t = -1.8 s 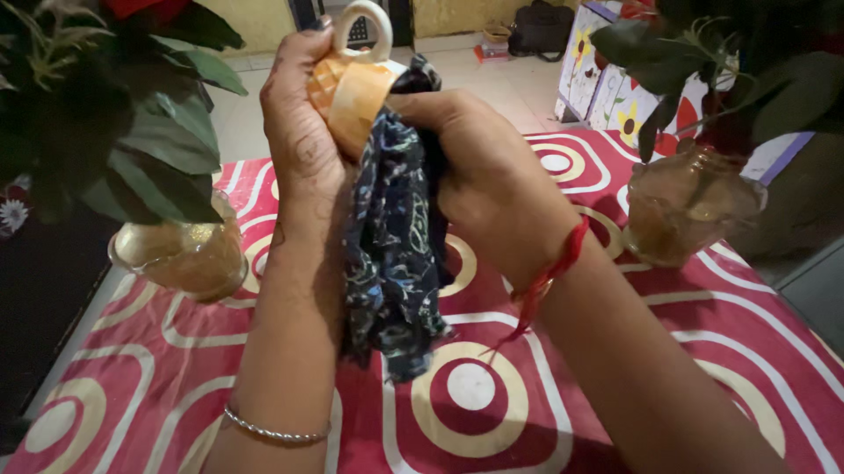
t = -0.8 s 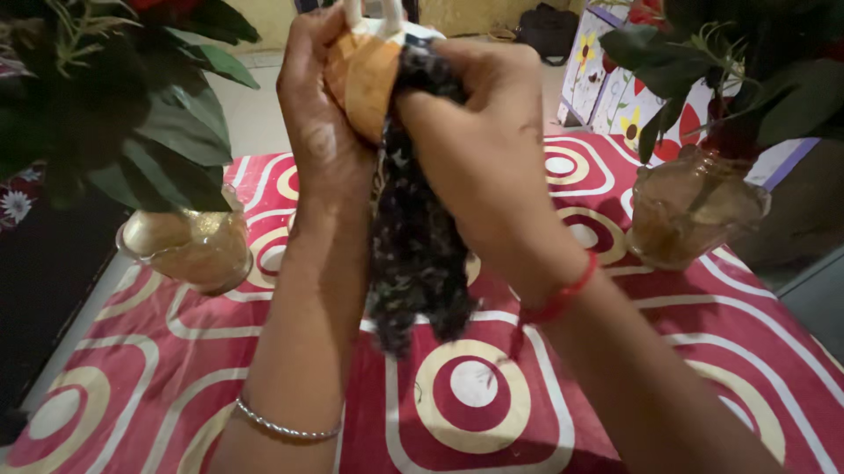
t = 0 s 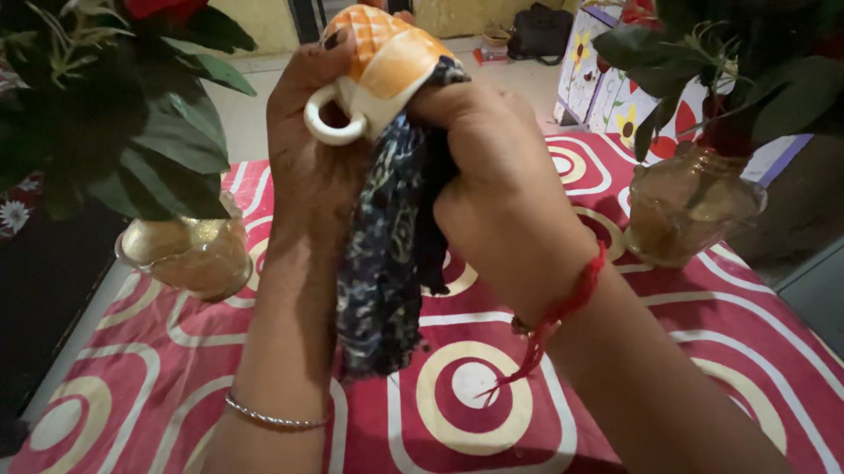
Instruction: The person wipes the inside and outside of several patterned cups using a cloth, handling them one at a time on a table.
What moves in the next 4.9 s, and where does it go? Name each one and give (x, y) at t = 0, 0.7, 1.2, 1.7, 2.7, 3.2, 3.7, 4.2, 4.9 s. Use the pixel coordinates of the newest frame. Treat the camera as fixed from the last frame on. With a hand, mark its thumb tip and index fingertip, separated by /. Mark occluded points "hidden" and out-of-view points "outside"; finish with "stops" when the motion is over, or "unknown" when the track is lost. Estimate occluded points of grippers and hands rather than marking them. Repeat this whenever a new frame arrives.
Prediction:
orange patterned cup with white handle: (385, 68) (378, 84) (384, 83) (386, 76) (394, 70) (382, 79) (405, 77) (377, 81) (386, 78)
dark patterned cloth: (390, 230) (389, 241) (396, 233) (406, 234) (408, 239) (414, 244) (409, 223) (524, 191) (423, 230)
left hand: (333, 41)/(358, 14) (347, 30)/(373, 37) (346, 15)/(369, 18) (351, 14)/(378, 17) (347, 7)/(385, 18) (344, 25)/(349, 26) (352, 35)/(365, 19) (330, 18)/(355, 47) (320, 41)/(339, 31)
right hand: (418, 105)/(396, 90) (379, 145)/(370, 121) (390, 112)/(366, 88) (402, 103)/(384, 95) (419, 98)/(397, 80) (397, 124)/(386, 94) (405, 96)/(385, 76) (396, 136)/(388, 127) (419, 93)/(415, 81)

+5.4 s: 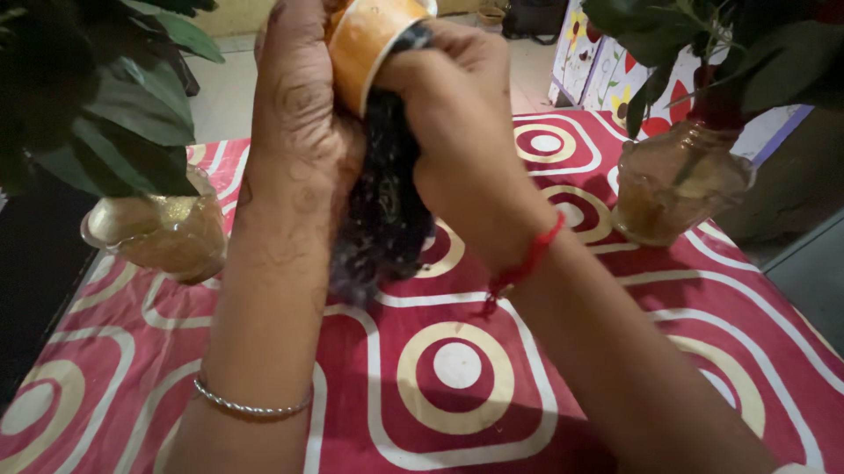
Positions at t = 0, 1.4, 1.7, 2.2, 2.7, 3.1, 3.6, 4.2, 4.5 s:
orange patterned cup with white handle: (369, 46) (334, 51) (334, 39) (327, 31) (304, 32) (337, 61) (322, 25) (373, 84) (377, 79)
dark patterned cloth: (385, 198) (388, 200) (404, 195) (403, 191) (413, 107) (356, 82) outside (433, 105) (448, 118)
left hand: outside outside outside outside outside outside outside outside (320, 31)/(357, 24)
right hand: (376, 64)/(354, 43) (376, 57)/(344, 51) (388, 43)/(349, 47) (386, 23)/(343, 35) outside outside outside outside outside

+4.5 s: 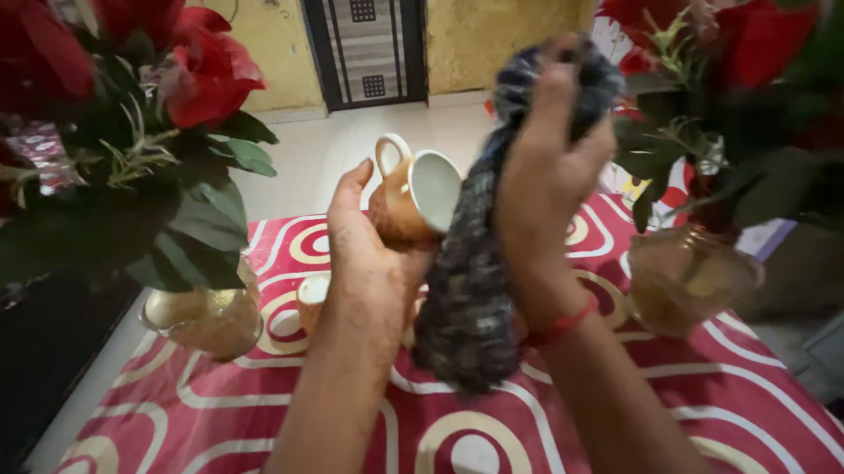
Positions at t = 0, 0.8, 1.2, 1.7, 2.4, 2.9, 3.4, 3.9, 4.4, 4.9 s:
orange patterned cup with white handle: (414, 200) (437, 240) (446, 255) (414, 247) (434, 241) (441, 249) (419, 242) (440, 267) (462, 317) (434, 311)
dark patterned cloth: (477, 250) (451, 363) (473, 313) (455, 284) (476, 275) (475, 346) (466, 296) (481, 305) (498, 355) (466, 377)
left hand: (370, 164)/(401, 158) (421, 209)/(432, 228) (423, 225)/(421, 236) (399, 228)/(427, 234) (416, 223)/(433, 231) (417, 216)/(444, 222) (408, 215)/(428, 220) (419, 246)/(440, 245) (449, 307)/(455, 311) (414, 306)/(418, 309)
right hand: (556, 60)/(535, 68) (443, 251)/(442, 271) (480, 208)/(469, 250) (413, 275)/(431, 255) (438, 245)/(447, 264) (471, 221)/(461, 245) (427, 266)/(447, 239) (449, 287)/(462, 263) (489, 324)/(490, 322) (490, 284)/(470, 313)

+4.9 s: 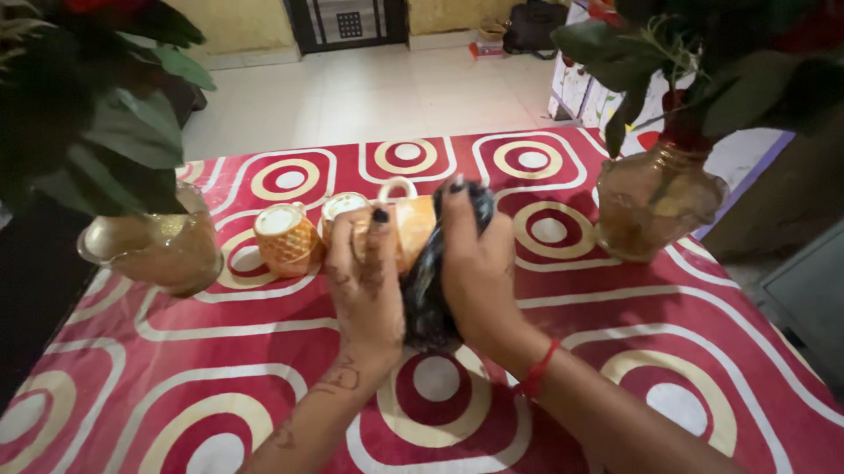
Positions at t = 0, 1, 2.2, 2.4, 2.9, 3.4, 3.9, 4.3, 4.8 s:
orange patterned cup with white handle: (402, 232) (374, 238) (375, 269) (392, 257) (386, 262) (402, 262) (397, 265) (405, 262) (404, 266)
dark patterned cloth: (430, 287) (412, 328) (408, 362) (422, 353) (410, 371) (445, 346) (413, 365) (441, 351) (413, 389)
left hand: (380, 226)/(386, 232) (335, 205)/(352, 210) (360, 230)/(354, 199) (348, 224)/(370, 222) (378, 225)/(389, 228) (400, 245)/(400, 230) (385, 246)/(396, 221) (397, 239)/(393, 233) (386, 254)/(395, 225)
right hand: (453, 192)/(434, 224) (406, 241)/(379, 255) (403, 256)/(386, 293) (435, 228)/(389, 257) (389, 276)/(388, 282) (430, 227)/(419, 247) (405, 254)/(414, 279) (431, 229)/(407, 244) (386, 294)/(396, 300)

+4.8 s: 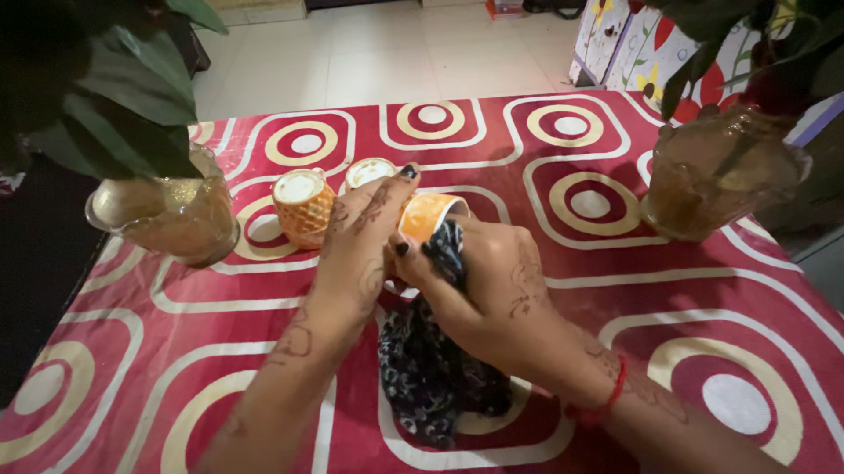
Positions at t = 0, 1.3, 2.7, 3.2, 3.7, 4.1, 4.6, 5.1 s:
orange patterned cup with white handle: (422, 224) (427, 227) (431, 242) (440, 234) (428, 242) (436, 236) (427, 240) (431, 243)
dark patterned cloth: (435, 358) (458, 332) (445, 352) (443, 357) (447, 344) (441, 353) (455, 343) (440, 353)
left hand: (403, 210)/(412, 179) (368, 171)/(420, 175) (431, 215)/(433, 192) (403, 192)/(429, 197) (437, 214)/(428, 198) (415, 213)/(424, 201) (377, 193)/(424, 178) (412, 211)/(423, 210)
right hand: (405, 253)/(416, 261) (480, 167)/(447, 206) (462, 205)/(446, 222) (435, 225)/(441, 262) (461, 205)/(442, 221) (450, 218)/(449, 248) (463, 201)/(455, 224) (483, 190)/(447, 224)

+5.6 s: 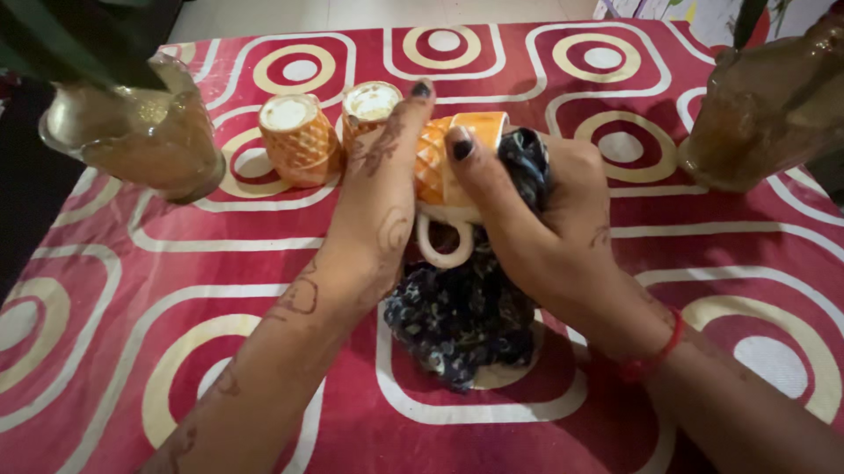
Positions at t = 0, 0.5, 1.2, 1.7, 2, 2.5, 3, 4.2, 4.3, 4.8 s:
orange patterned cup with white handle: (451, 161) (467, 175) (462, 188) (456, 166) (462, 180) (435, 182) (471, 177) (456, 170) (452, 171) (452, 189)
dark patterned cloth: (462, 309) (495, 293) (489, 301) (462, 328) (472, 314) (460, 327) (482, 308) (469, 325) (474, 327) (473, 319)
left hand: (409, 101)/(423, 86) (454, 137)/(446, 139) (486, 176)/(488, 147) (419, 130)/(451, 163) (470, 144)/(452, 142) (401, 120)/(440, 147) (454, 158)/(467, 137) (435, 140)/(438, 127) (423, 177)/(428, 132) (437, 159)/(433, 145)
right hand: (459, 152)/(469, 212) (497, 107)/(471, 131) (495, 124)/(457, 149) (435, 174)/(471, 220) (531, 85)/(498, 170) (452, 161)/(460, 208) (504, 116)/(468, 141) (450, 160)/(474, 215) (446, 179)/(478, 219) (499, 125)/(483, 193)

